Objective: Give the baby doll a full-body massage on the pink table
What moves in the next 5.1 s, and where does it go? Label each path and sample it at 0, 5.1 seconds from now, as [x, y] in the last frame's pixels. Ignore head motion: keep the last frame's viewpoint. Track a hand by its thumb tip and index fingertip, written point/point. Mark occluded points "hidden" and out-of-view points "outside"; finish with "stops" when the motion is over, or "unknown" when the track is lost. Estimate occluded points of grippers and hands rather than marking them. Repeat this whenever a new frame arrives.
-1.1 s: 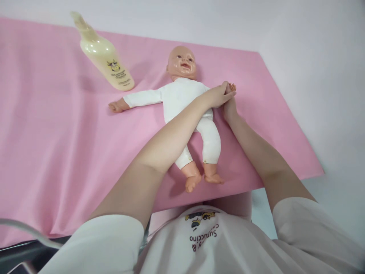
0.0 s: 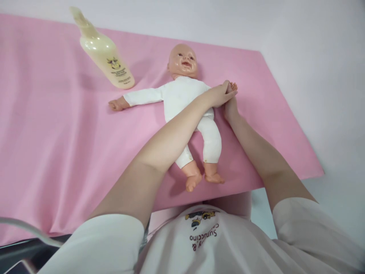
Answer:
right hand: [228, 87]/[228, 82] [223, 86]/[220, 82]

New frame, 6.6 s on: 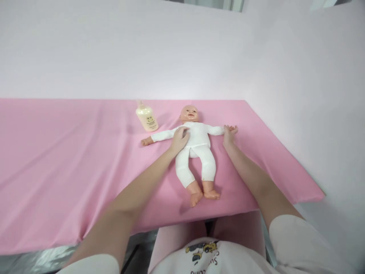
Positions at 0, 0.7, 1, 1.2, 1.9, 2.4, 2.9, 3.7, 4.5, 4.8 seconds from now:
left hand: [188, 133]/[189, 131] [186, 138]/[167, 124] [175, 131]/[155, 119] [172, 129]/[159, 120] [177, 131]/[177, 131] [184, 137]/[184, 129] [184, 136]/[183, 131] [189, 142]/[188, 142] [189, 141]/[186, 140] [187, 141]/[185, 139]
right hand: [225, 126]/[235, 124] [222, 129]/[234, 121] [222, 128]/[231, 121] [223, 128]/[230, 122] [224, 128]/[231, 122] [225, 128]/[233, 122] [226, 128]/[232, 123] [223, 130]/[227, 124] [182, 148]/[178, 137] [180, 146]/[177, 138]

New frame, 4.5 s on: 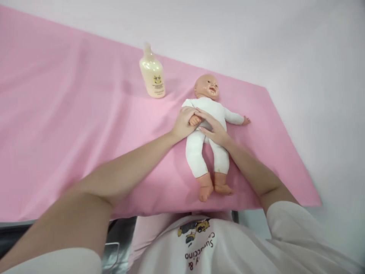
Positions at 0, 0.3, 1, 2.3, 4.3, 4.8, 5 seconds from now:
left hand: [203, 122]/[199, 120] [202, 122]/[198, 119] [204, 127]/[198, 123] [203, 123]/[201, 124] [187, 115]/[190, 113] [211, 161]/[220, 163] [210, 177]/[213, 175]
right hand: [196, 129]/[191, 114] [196, 127]/[190, 115] [196, 128]/[189, 121] [195, 124]/[191, 122] [194, 200]/[180, 163] [208, 162]/[201, 153] [211, 161]/[200, 159]

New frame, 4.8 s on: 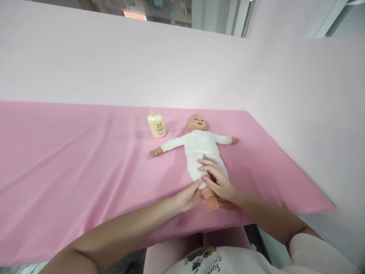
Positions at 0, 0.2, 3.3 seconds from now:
left hand: [205, 177]/[215, 179] [208, 193]/[212, 192] unknown

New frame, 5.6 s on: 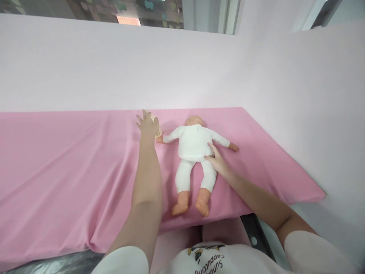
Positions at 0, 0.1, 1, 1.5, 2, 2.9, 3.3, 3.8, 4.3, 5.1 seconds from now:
left hand: [155, 118]/[150, 111] [163, 117]/[156, 110] [196, 138]/[192, 128] [196, 145]/[194, 136] [196, 153]/[196, 142] [199, 156]/[204, 151] [197, 153]/[199, 144] [201, 151]/[203, 149] [195, 143]/[197, 143] [194, 142]/[195, 138]
right hand: [205, 157]/[207, 141] [206, 157]/[203, 143] [195, 151]/[193, 140] [198, 143]/[201, 134] [193, 150]/[194, 138] [189, 140]/[187, 131] [200, 145]/[196, 138] [206, 150]/[203, 150] [202, 142]/[203, 143] [202, 141]/[201, 140]

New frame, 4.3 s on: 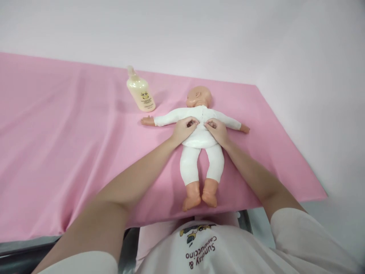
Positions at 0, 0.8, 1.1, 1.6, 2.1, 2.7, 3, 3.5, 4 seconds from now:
left hand: [196, 124]/[198, 125] [194, 123]/[196, 118] [195, 123]/[198, 120] [197, 122]/[196, 111] [196, 121]/[196, 114] [200, 130]/[196, 132] [196, 124]/[198, 123] [198, 124]/[199, 125] [197, 124]/[199, 115]
right hand: [204, 124]/[205, 126] [205, 123]/[203, 121] [207, 121]/[206, 118] [206, 122]/[208, 111] [206, 121]/[207, 112] [200, 132]/[205, 134] [203, 126]/[202, 120] [201, 127]/[205, 130] [206, 122]/[205, 115]

